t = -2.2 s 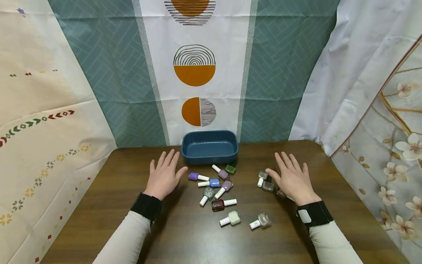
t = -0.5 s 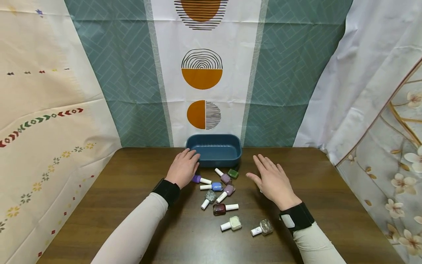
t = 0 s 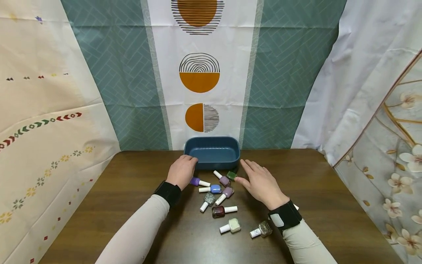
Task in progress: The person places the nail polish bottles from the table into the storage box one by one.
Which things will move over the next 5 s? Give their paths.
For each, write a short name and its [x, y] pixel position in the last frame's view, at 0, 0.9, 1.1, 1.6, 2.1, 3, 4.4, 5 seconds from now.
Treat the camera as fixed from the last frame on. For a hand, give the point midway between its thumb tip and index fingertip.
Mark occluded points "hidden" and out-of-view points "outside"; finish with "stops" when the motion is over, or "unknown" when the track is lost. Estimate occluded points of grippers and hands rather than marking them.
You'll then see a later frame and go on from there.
right hand: [238, 170] [232, 165] [232, 166] [233, 167] [232, 166] [260, 174] [289, 205] [289, 209]

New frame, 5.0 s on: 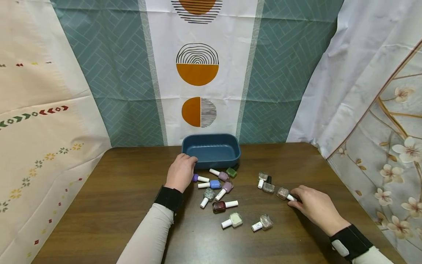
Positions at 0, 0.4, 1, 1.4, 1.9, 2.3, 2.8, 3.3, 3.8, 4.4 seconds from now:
rose-gold glitter nail polish bottle with white cap: [285, 194] [285, 194] [285, 194] [286, 194] [285, 188] [273, 176] [253, 163] [243, 156] [234, 152] [225, 150]
right hand: [288, 202] [289, 203] [289, 202] [290, 199] [289, 192] [277, 181] [258, 167] [247, 159] [238, 155] [228, 153]

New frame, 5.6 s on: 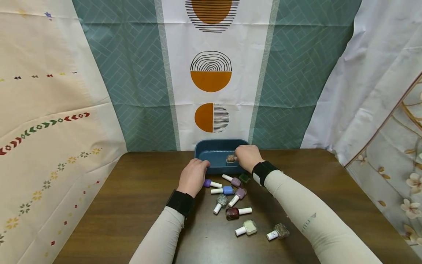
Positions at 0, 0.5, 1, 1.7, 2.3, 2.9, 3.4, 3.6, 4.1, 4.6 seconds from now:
right hand: [235, 160] [234, 163] [234, 164] [234, 165] [236, 165] [233, 161] [231, 152] [233, 152] [241, 155] [252, 162]

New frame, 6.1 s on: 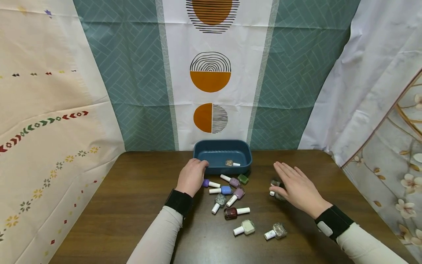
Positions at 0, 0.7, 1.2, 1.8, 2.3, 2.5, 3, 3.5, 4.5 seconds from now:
right hand: [272, 178] [280, 186] [282, 193] stops

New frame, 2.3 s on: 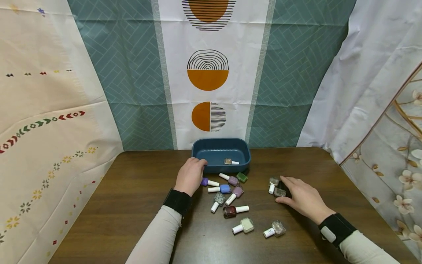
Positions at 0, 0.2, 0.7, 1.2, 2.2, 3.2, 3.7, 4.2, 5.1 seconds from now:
gray glitter nail polish bottle with black cap: [280, 191] [280, 191] [280, 191] [280, 191] [281, 191] [282, 189] [279, 185] [272, 179] [258, 168]
right hand: [277, 190] [277, 190] [277, 190] [276, 190] [277, 190] [278, 187] [275, 183] [268, 177] [255, 166]

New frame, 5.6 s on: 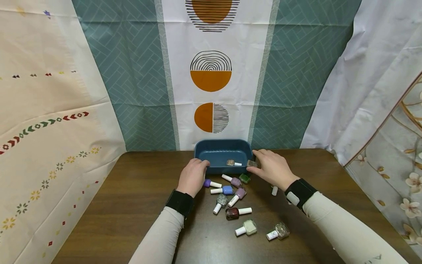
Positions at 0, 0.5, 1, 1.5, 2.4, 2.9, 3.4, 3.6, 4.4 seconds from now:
gray glitter nail polish bottle with black cap: [253, 162] [245, 158] [239, 156] [235, 155] [235, 157] [235, 159] [235, 159] [235, 159] [236, 163]
right hand: [249, 161] [242, 157] [237, 155] [233, 155] [232, 159] [233, 163] [234, 165] [234, 164] [234, 154]

